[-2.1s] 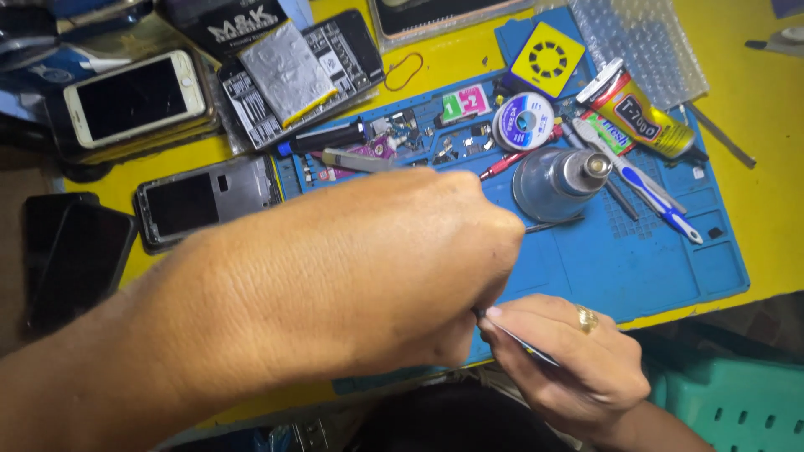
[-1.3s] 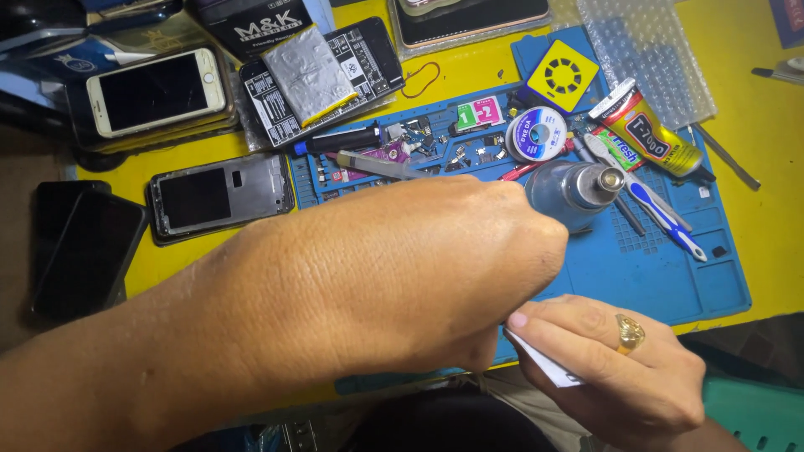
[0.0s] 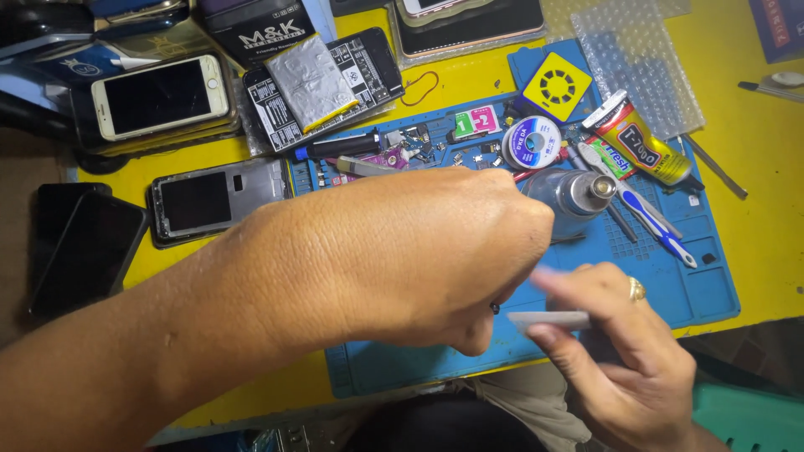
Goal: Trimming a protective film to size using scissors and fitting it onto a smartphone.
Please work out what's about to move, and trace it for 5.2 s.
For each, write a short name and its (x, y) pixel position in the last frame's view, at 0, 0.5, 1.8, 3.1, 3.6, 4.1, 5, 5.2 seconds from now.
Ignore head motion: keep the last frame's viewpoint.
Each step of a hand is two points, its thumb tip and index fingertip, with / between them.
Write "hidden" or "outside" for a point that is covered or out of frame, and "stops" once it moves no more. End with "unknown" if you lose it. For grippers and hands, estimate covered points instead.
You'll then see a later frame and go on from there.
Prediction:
small worn plastic card: (550, 320) (548, 347) (528, 362) (532, 348) (526, 348) (520, 347) (514, 343) (513, 343)
left hand: (458, 324)/(444, 293) (470, 317)/(487, 284) (463, 312)/(481, 286) (464, 323)/(462, 298) (458, 327)/(471, 288) (450, 311)/(437, 293) (451, 326)/(433, 301) (453, 326)/(432, 302)
right hand: (536, 327)/(547, 279) (508, 328)/(520, 318) (506, 325)/(509, 321) (495, 335)/(509, 324) (489, 334)/(501, 320) (488, 334)/(498, 324) (484, 326)/(490, 329) (484, 326)/(488, 328)

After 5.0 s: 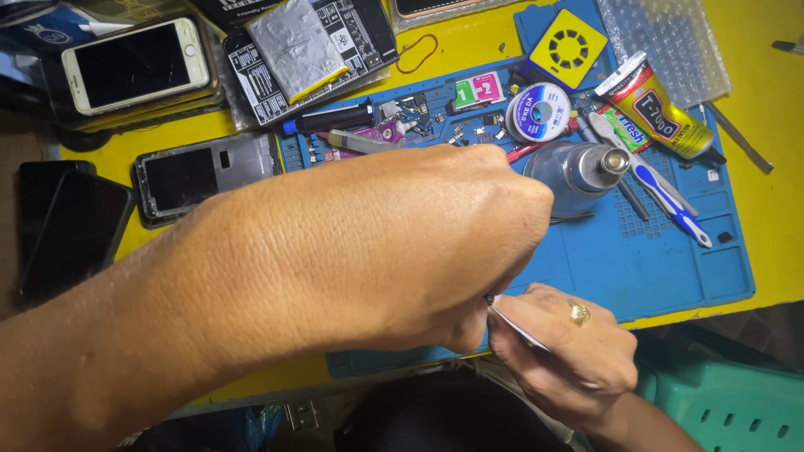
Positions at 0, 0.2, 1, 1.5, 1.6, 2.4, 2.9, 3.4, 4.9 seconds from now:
black smartphone: hidden hidden hidden (489, 296) (489, 297) (475, 298) hidden hidden (387, 270)
small worn plastic card: (519, 328) (518, 327) (512, 325) (508, 324) (508, 324) (502, 325) (554, 351) (530, 340) outside
left hand: (451, 312)/(431, 286) (453, 312)/(430, 287) (448, 303)/(423, 289) (442, 294)/(421, 283) (443, 297)/(419, 284) (435, 311)/(414, 304) (455, 321)/(450, 304) (457, 313)/(458, 294) (403, 253)/(439, 234)
right hand: (487, 309)/(493, 313) (487, 309)/(491, 312) (483, 309)/(487, 311) (480, 307)/(482, 306) (479, 306)/(480, 304) (474, 310)/(477, 313) (504, 328)/(521, 309) (494, 321)/(511, 306) (755, 316)/(775, 258)

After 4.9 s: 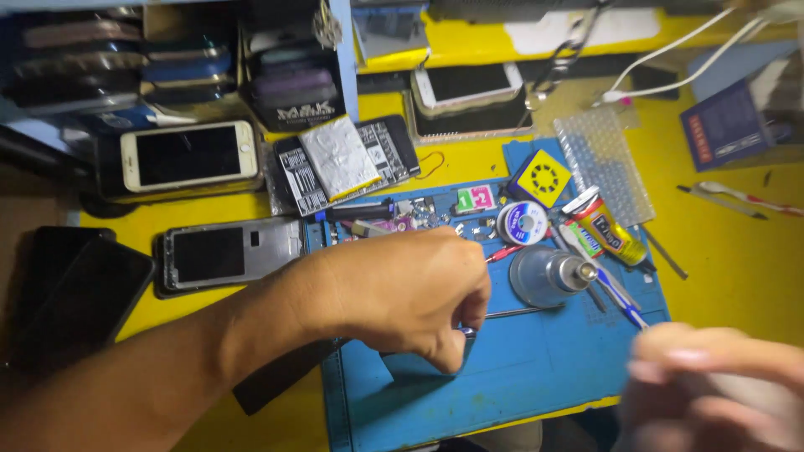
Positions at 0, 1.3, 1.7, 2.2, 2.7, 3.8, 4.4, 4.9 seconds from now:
black smartphone: (427, 358) (494, 367) (497, 360) (488, 340) (478, 346) (476, 383) (444, 349) (456, 373)
small worn plastic card: (747, 395) (555, 381) (542, 381) (531, 360) (657, 300) (523, 336) stops
white HD+ film sheet: hidden hidden hidden hidden hidden (562, 37) (650, 165) (574, 154)
left hand: (446, 346)/(467, 327) (484, 375)/(504, 364) (482, 373)/(484, 361) (476, 348)/(490, 334) (470, 346)/(479, 346) (467, 376)/(485, 374) (446, 305)/(468, 308) (465, 354)/(477, 354)
right hand: (701, 405)/(708, 364) (521, 382)/(538, 365) (541, 381)/(521, 360) (514, 353)/(517, 343) (647, 303)/(652, 286) (572, 51)/(577, 43) (707, 190)/(687, 172) (549, 61)/(558, 25)

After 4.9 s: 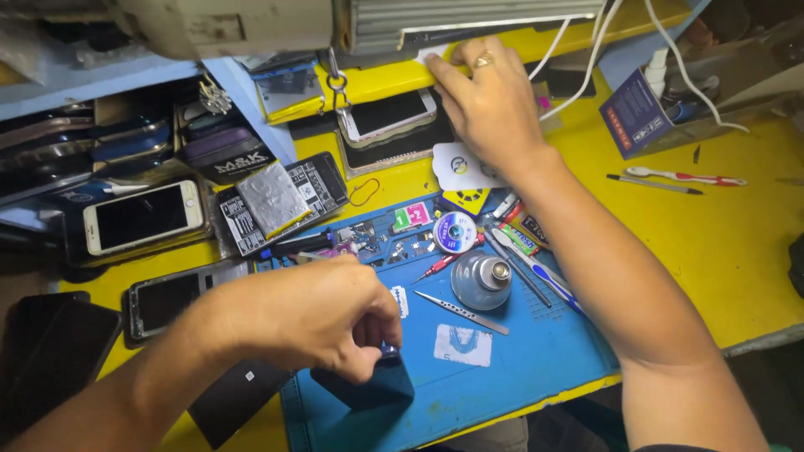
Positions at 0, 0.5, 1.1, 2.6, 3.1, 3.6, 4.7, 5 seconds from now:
black smartphone: (371, 380) (365, 379) (357, 347) (358, 316) stops
translucent 5D film sheet: (431, 54) (483, 97) (617, 274) (385, 355) (360, 370) outside (394, 384) (388, 388)
black-handled scissors: hidden hidden hidden hidden hidden (537, 429) outside outside
left hand: (363, 360)/(385, 360) (364, 362)/(386, 359) (354, 299)/(379, 293) (367, 378)/(359, 346) (355, 398)/(346, 375) outside (363, 426)/(353, 397) (357, 428)/(350, 402)
right hand: (437, 88)/(433, 59) (494, 151)/(495, 148) (666, 282)/(704, 284) (776, 143)/(776, 147) unknown

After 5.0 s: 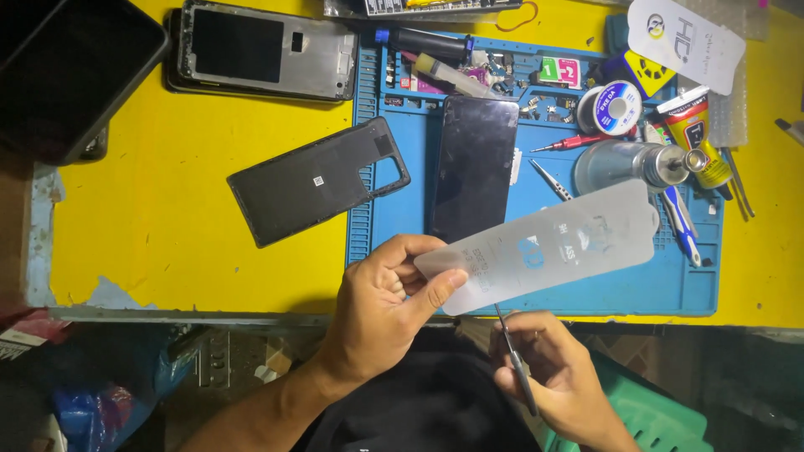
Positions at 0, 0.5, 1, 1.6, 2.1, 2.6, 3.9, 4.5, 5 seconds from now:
translucent 5D film sheet: (538, 249) (529, 237) (535, 242) (489, 255) (493, 274) (493, 283) (493, 297) (490, 289) (489, 290)
black-handled scissors: (515, 359) (511, 339) (508, 335) (506, 331) (496, 353) (497, 358) (500, 373) (494, 366) (497, 367)
left hand: (463, 282)/(450, 254) (458, 272)/(447, 249) (460, 271)/(453, 248) (463, 284)/(459, 252) (458, 311)/(469, 271) (462, 324)/(472, 279) (465, 333)/(477, 281) stops
right hand: (495, 373)/(501, 333) (495, 356)/(502, 322) (492, 353)/(503, 320) (489, 348)/(498, 315) (481, 371)/(491, 335) (482, 373)/(522, 350) (492, 390)/(511, 368) (491, 382)/(524, 367) (493, 384)/(523, 365)

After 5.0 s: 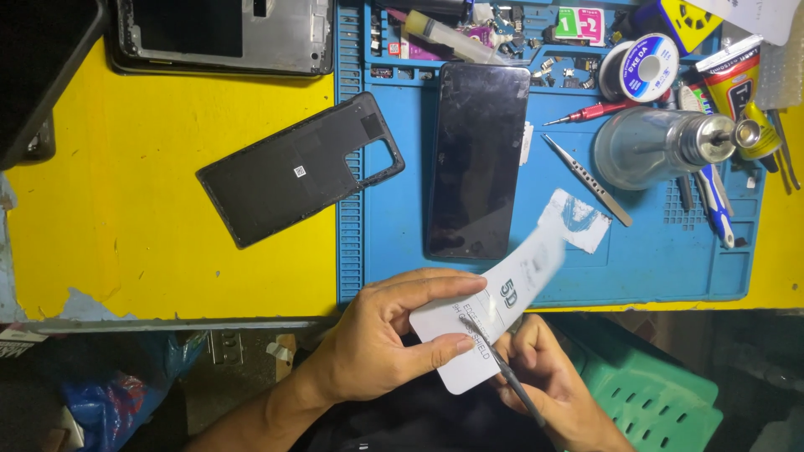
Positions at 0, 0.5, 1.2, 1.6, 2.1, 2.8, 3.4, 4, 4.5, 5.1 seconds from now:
translucent 5D film sheet: (496, 296) (487, 304) (512, 304) (509, 303) (490, 261) hidden hidden (627, 340) (602, 331) (589, 319)
black-handled scissors: (505, 369) (502, 366) (499, 365) (501, 375) (591, 368) (763, 211) (738, 189) (738, 189) hidden hidden
small rectangular film piece: hidden hidden hidden hidden (550, 420) (619, 393) (659, 378) (674, 295) hidden hidden
left hand: (467, 347)/(477, 285) (468, 349)/(481, 287) (472, 355)/(488, 296) (474, 366)/(492, 300) (549, 418)/(584, 358) (588, 350)/(657, 338) (662, 364)/(671, 361) (686, 269)/(689, 272) (540, 264)/(538, 259) (521, 255)/(520, 250)
right hand: (501, 388)/(533, 366) (502, 382)/(487, 339) (494, 381)/(488, 344) (495, 377)/(485, 345) (606, 394)/(618, 345) (794, 213)/outside outside (574, 375)/(566, 382) (567, 316)/(561, 319) (544, 309)/(543, 311)

